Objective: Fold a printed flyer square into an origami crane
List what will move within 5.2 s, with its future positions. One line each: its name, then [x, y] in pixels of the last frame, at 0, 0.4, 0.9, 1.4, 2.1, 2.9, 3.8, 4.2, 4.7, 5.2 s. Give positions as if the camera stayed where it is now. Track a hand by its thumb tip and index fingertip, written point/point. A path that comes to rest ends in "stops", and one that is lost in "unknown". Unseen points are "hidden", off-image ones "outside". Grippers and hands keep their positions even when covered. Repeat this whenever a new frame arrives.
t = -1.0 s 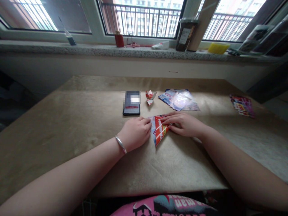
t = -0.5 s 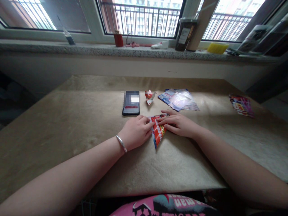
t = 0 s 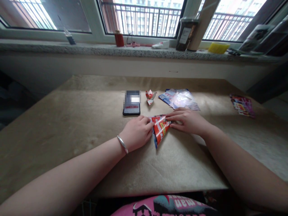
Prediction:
left hand: [153, 130]/[154, 125] [152, 129]/[153, 125] [152, 128]/[152, 125] [153, 127]/[151, 126] [157, 130]/[156, 124] [159, 130]/[157, 123] [159, 134]/[157, 123] [158, 133]/[157, 122] [159, 134]/[166, 130] [161, 134]/[167, 132]
right hand: [170, 125]/[165, 120] [170, 124]/[161, 120] [169, 123]/[160, 119] [169, 123]/[161, 118] [165, 124]/[161, 120] [165, 128]/[165, 128] [170, 129]/[167, 132] [172, 130]/[167, 133] [171, 130]/[169, 135] [172, 128]/[170, 132]

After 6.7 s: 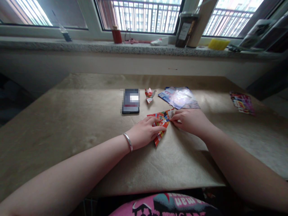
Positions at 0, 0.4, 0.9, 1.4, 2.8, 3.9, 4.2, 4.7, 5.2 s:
red and blue printed flyer square: [162, 124] [162, 124] [162, 124] [162, 124] [161, 124] [158, 115] [159, 115] [158, 116] [157, 117]
left hand: [160, 132]/[165, 130] [160, 133]/[165, 130] [159, 133]/[165, 130] [159, 133]/[165, 130] [162, 150]/[167, 135] [153, 127]/[160, 124] [154, 127]/[160, 123] [151, 125]/[153, 125] [150, 126]/[149, 126]
right hand: [174, 120]/[172, 122] [175, 118]/[172, 120] [175, 115]/[174, 117] [176, 113]/[175, 115] [166, 124]/[162, 120] [166, 124]/[159, 125] stops

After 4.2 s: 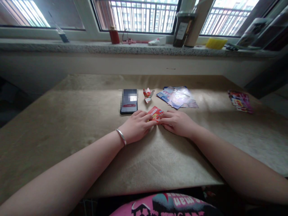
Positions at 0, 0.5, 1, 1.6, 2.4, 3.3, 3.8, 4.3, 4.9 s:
left hand: [151, 127]/[157, 123] [149, 125]/[151, 125] [147, 126]/[147, 126] [141, 126]/[140, 127] [132, 125]/[132, 129] [147, 123]/[145, 124] [149, 122]/[149, 123] [152, 121]/[149, 122] [147, 119]/[144, 120]
right hand: [163, 124]/[157, 125] [163, 124]/[158, 125] [163, 124]/[158, 125] [163, 124]/[159, 126] [163, 124]/[158, 125] [160, 124]/[159, 123] [157, 123]/[159, 124] [159, 122]/[159, 124] [169, 118]/[169, 120]

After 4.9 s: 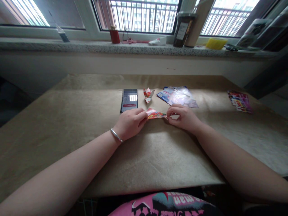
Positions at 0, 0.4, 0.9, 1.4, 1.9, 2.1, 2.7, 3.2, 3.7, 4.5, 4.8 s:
red and blue printed flyer square: [155, 114] [154, 113] [153, 113] [154, 114] [155, 116] [154, 116] [155, 115] [158, 115] [157, 116] [154, 123] [156, 124]
left hand: [147, 119]/[144, 120] [145, 118]/[143, 120] [143, 117]/[141, 120] [143, 120]/[142, 121] [150, 122]/[148, 123] [151, 123]/[149, 124] [147, 121]/[144, 122] [141, 119]/[139, 120] [140, 116]/[143, 117] [147, 123]/[149, 120] [147, 123]/[148, 121]
right hand: [169, 118]/[169, 119] [174, 116]/[173, 118] [176, 116]/[176, 117] [176, 116]/[176, 117] [163, 120]/[163, 121] [157, 123]/[158, 123] [163, 120]/[165, 122] [168, 119]/[170, 121] [168, 122]/[166, 123] [166, 121]/[162, 123] [167, 118]/[164, 117]

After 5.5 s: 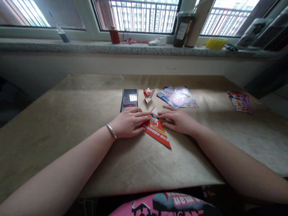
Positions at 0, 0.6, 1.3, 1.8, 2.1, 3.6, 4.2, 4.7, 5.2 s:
red and blue printed flyer square: [156, 128] [157, 129] [154, 124] [154, 124] [155, 125] [160, 121] [159, 121] [159, 122] [157, 124]
left hand: [145, 129]/[153, 119] [149, 133]/[154, 122] [151, 130]/[151, 121] [152, 133]/[153, 116] [149, 130]/[150, 114] [152, 137]/[155, 122] [152, 136]/[153, 122] [152, 131]/[156, 128] [148, 127]/[153, 121]
right hand: [163, 124]/[158, 119] [161, 131]/[155, 126] [160, 135]/[159, 129] [162, 130]/[162, 131] [163, 129]/[167, 130] [172, 117]/[179, 120] [165, 121]/[160, 119] [163, 126]/[159, 123] [164, 128]/[156, 123]

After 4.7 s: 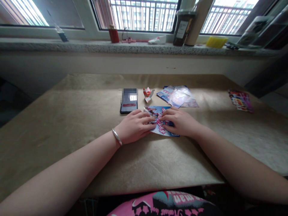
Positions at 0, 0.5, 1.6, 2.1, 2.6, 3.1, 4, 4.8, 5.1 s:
red and blue printed flyer square: [159, 122] [158, 124] [158, 120] [158, 125] [159, 127] [159, 130] [158, 130] stops
left hand: [153, 131]/[156, 128] [148, 127]/[153, 121] [152, 134]/[156, 129] [151, 131]/[155, 122] [149, 136]/[156, 129] [149, 129]/[155, 125] [149, 130]/[158, 126] [147, 127]/[155, 123] [149, 126]/[154, 123]
right hand: [163, 126]/[160, 123] [164, 128]/[157, 123] [169, 122]/[165, 123] [172, 124]/[169, 125] [166, 119]/[167, 122] [164, 117]/[166, 120] [165, 128]/[158, 124] [161, 124]/[153, 119] [161, 124]/[153, 119]

